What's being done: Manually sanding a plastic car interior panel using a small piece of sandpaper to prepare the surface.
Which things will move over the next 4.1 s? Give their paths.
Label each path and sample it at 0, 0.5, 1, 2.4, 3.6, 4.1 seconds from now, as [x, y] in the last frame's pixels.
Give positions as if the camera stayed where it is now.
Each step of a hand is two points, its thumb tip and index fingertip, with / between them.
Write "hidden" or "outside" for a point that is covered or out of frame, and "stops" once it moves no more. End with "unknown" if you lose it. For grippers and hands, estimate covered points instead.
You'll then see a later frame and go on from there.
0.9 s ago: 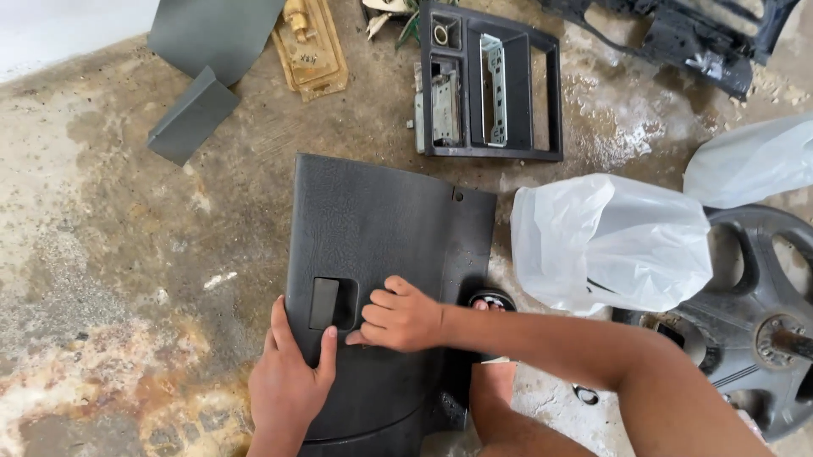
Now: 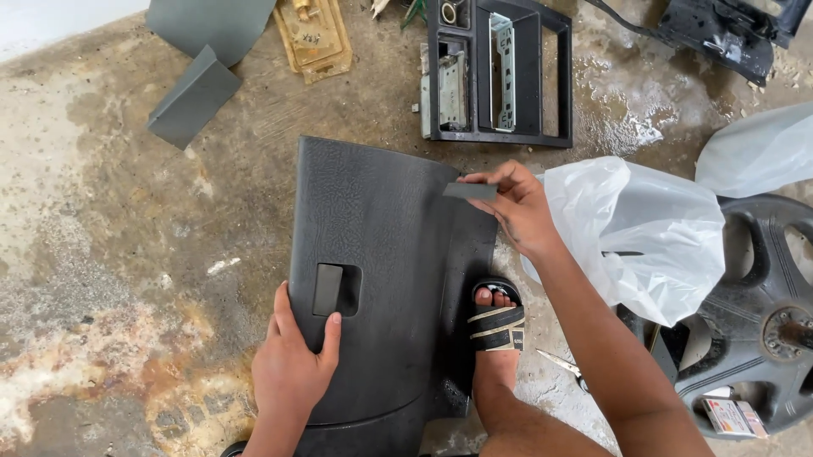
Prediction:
small dark gray piece of sandpaper: [470, 192] [461, 208] [442, 231] [419, 204] [440, 178] [442, 173]
left hand: [332, 321]/[279, 287] [336, 317]/[280, 284] [337, 317]/[283, 283] [336, 313]/[281, 280] [343, 314]/[281, 280] [343, 309]/[284, 277]
right hand: [481, 196]/[495, 184] [466, 215]/[461, 199] [454, 251]/[439, 228] [428, 229]/[414, 197] [448, 202]/[436, 167] [449, 195]/[442, 162]

